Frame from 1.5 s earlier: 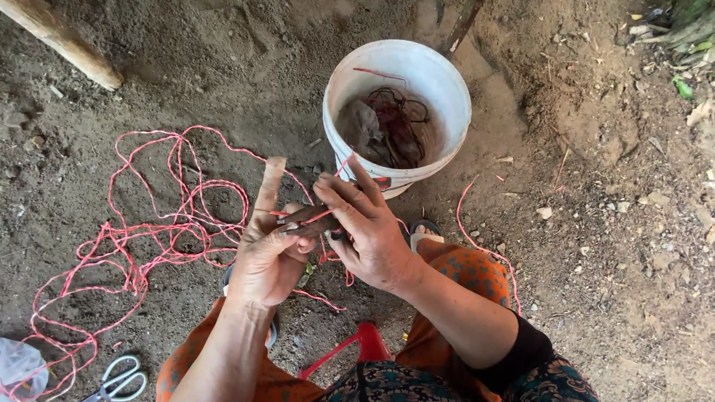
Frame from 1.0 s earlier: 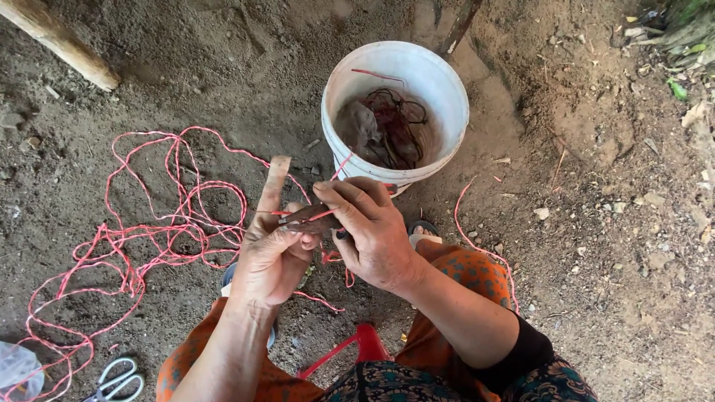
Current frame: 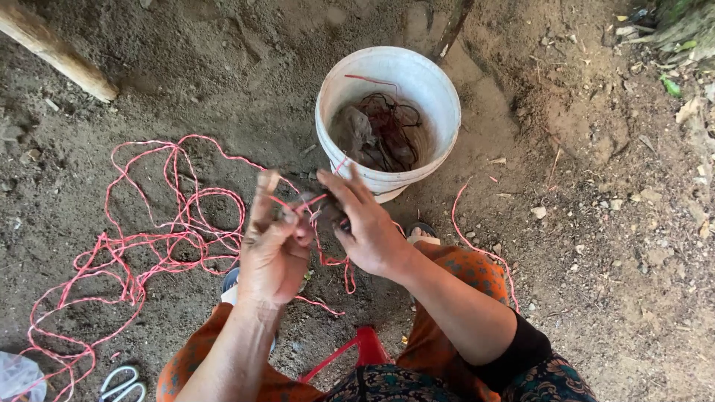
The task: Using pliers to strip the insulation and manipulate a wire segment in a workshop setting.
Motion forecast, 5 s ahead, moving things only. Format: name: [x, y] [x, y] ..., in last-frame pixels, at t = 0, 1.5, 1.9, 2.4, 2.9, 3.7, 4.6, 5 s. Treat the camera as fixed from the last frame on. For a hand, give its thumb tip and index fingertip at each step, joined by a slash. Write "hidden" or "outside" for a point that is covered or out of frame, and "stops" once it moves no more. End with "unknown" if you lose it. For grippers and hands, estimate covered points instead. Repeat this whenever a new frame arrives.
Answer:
pliers with red and black handles: [333, 212] [353, 207] [369, 204] [338, 211] [325, 213] [328, 216] [292, 205] [283, 198]
long red and white twisted wire: [297, 211] [311, 224] [285, 208] [284, 202] [297, 217] [306, 225] [269, 214] [262, 206]
left hand: [290, 217]/[269, 168] [308, 230]/[282, 173] [276, 208]/[256, 166] [283, 208]/[268, 161] [294, 221]/[282, 169] [303, 229]/[298, 174] [260, 216]/[265, 157] [251, 210]/[250, 159]
right hand: [337, 222]/[316, 173] [328, 229]/[320, 204] [343, 209]/[337, 188] [343, 222]/[339, 178] [332, 225]/[324, 177] [335, 222]/[321, 180] [304, 196]/[286, 171] [293, 193]/[272, 164]

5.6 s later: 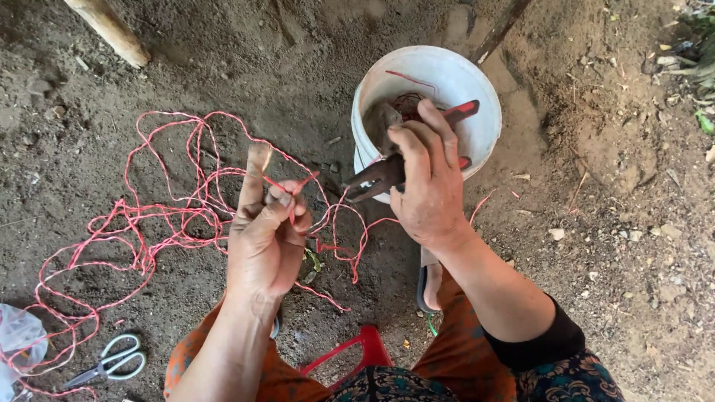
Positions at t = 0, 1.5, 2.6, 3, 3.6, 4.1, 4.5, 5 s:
pliers with red and black handles: [397, 165] [383, 173] [358, 195] [399, 180] [462, 158] [430, 210] [398, 202] hidden
long red and white twisted wire: [294, 194] [285, 186] [301, 206] [307, 222] [276, 190] [310, 187] [324, 200] [305, 186]
left hand: [288, 199]/[263, 148] [277, 190]/[256, 150] [299, 217]/[277, 156] [307, 227]/[272, 171] [278, 198]/[275, 162] [307, 197]/[282, 148] [320, 200]/[307, 168] [305, 189]/[295, 162]
right hand: [391, 151]/[392, 127] [371, 193]/[369, 174] [364, 186]/[350, 170] [395, 161]/[379, 160] [461, 141]/[447, 126] [426, 229]/[440, 174] [381, 205]/[367, 178] unknown

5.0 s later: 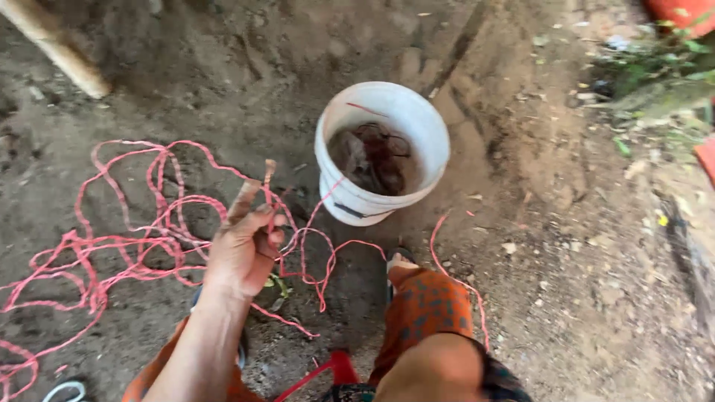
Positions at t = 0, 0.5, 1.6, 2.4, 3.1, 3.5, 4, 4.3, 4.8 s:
pliers with red and black handles: hidden hidden [321, 210] [324, 205] [359, 198] [363, 205] [350, 208] [359, 203] [355, 246]
long red and white twisted wire: [271, 208] [262, 213] [301, 208] [304, 203] [299, 217] [304, 221] [300, 222] [295, 218] [306, 214]
left hand: [271, 210]/[261, 185] [259, 214]/[246, 181] [298, 217]/[251, 163] [301, 226]/[268, 170] [292, 229]/[275, 177] [298, 227]/[285, 182] [292, 230]/[279, 186] [290, 230]/[285, 186] [295, 218]/[282, 184]

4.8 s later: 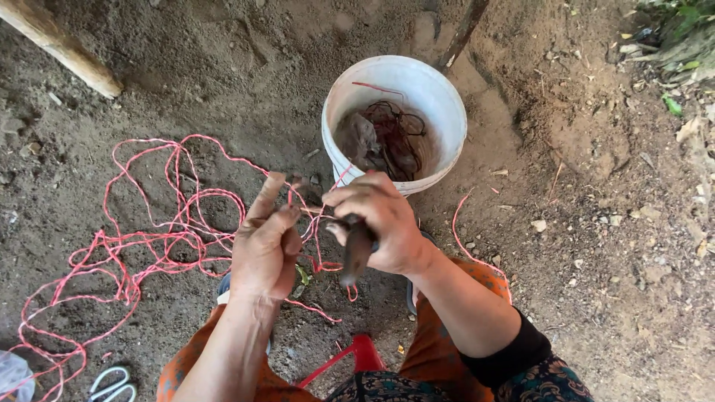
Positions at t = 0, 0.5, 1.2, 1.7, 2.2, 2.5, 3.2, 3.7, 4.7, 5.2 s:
pliers with red and black handles: [357, 243] [334, 253] [371, 197] [344, 254] [358, 206] [357, 209] [361, 246] [355, 239] [357, 223] [378, 253]
long red and white twisted wire: [306, 210] [307, 224] [310, 213] [313, 218] [318, 220] [322, 223] [320, 227] [313, 230] [327, 231] [320, 222]
left hand: [296, 214]/[282, 178] [307, 228]/[300, 195] [305, 218]/[280, 163] [309, 222]/[307, 189] [312, 229]/[295, 174] [320, 239]/[306, 175] [323, 235]/[310, 179] [324, 242]/[294, 174] [327, 234]/[272, 171] [317, 214]/[305, 163]
right hand: [326, 220]/[334, 212] [313, 233]/[314, 223] [340, 214]/[339, 203] [318, 233]/[323, 228] [329, 228]/[326, 211] [335, 232]/[328, 215] [325, 234]/[333, 225] [326, 233]/[328, 228] [329, 233]/[333, 218] [327, 240]/[345, 227]

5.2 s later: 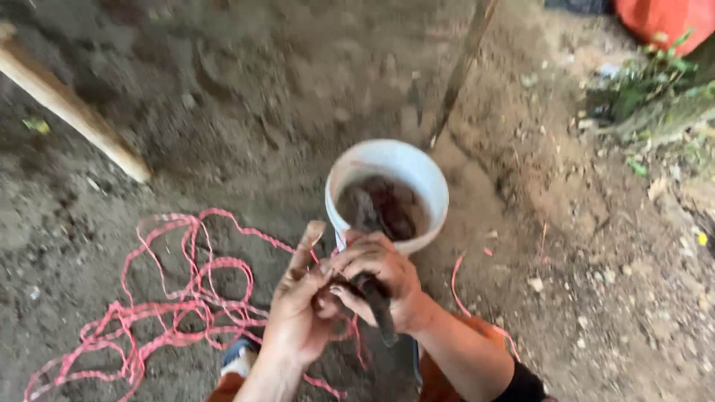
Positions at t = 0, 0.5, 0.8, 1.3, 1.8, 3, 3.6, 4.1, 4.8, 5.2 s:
pliers with red and black handles: [373, 295] [357, 276] [346, 249] [356, 281] [346, 243] [346, 240] [350, 251] [350, 219] [344, 244] [345, 229]
long red and white twisted wire: [328, 274] [314, 256] [324, 253] [310, 253] [313, 251] [314, 239] [295, 232] [314, 234] [300, 233] [300, 232]
left hand: [326, 268]/[317, 228] [319, 262]/[295, 207] [318, 254]/[277, 219] [308, 262]/[307, 228] [314, 258]/[284, 203] [315, 244]/[267, 194] [303, 241]/[296, 211] [321, 239]/[263, 188] [303, 235]/[296, 199] [309, 238]/[273, 192]
right hand: [333, 286]/[347, 274] [331, 261]/[336, 255] [332, 254]/[334, 248] [325, 268]/[333, 257] [330, 253]/[323, 236] [331, 249]/[321, 241] [316, 250]/[325, 235] [331, 230]/[328, 212] [312, 238]/[321, 230] [321, 232]/[323, 229]

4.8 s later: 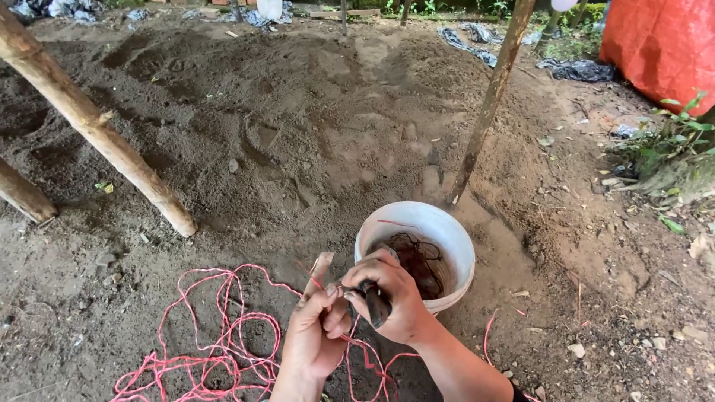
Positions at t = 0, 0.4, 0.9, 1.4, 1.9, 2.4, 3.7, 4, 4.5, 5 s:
pliers with red and black handles: [373, 299] [372, 287] [396, 278] [385, 298] [384, 262] [384, 275] [370, 269] [384, 269] [382, 280] [381, 270]
left hand: [335, 291]/[328, 259] [340, 294]/[310, 252] [331, 287]/[319, 255] [344, 295]/[331, 256] [350, 291]/[310, 246] [346, 290]/[315, 251] [335, 287]/[327, 260] [331, 282]/[323, 257] [337, 288]/[333, 258] [338, 288]/[326, 255]
right hand: [346, 293]/[353, 287] [351, 288]/[354, 286] [365, 287]/[374, 274] [355, 294]/[363, 287] [357, 281]/[363, 276] [342, 279]/[348, 271] [351, 266]/[352, 266] [357, 279]/[364, 268] [361, 281]/[364, 271] [366, 284]/[360, 271]

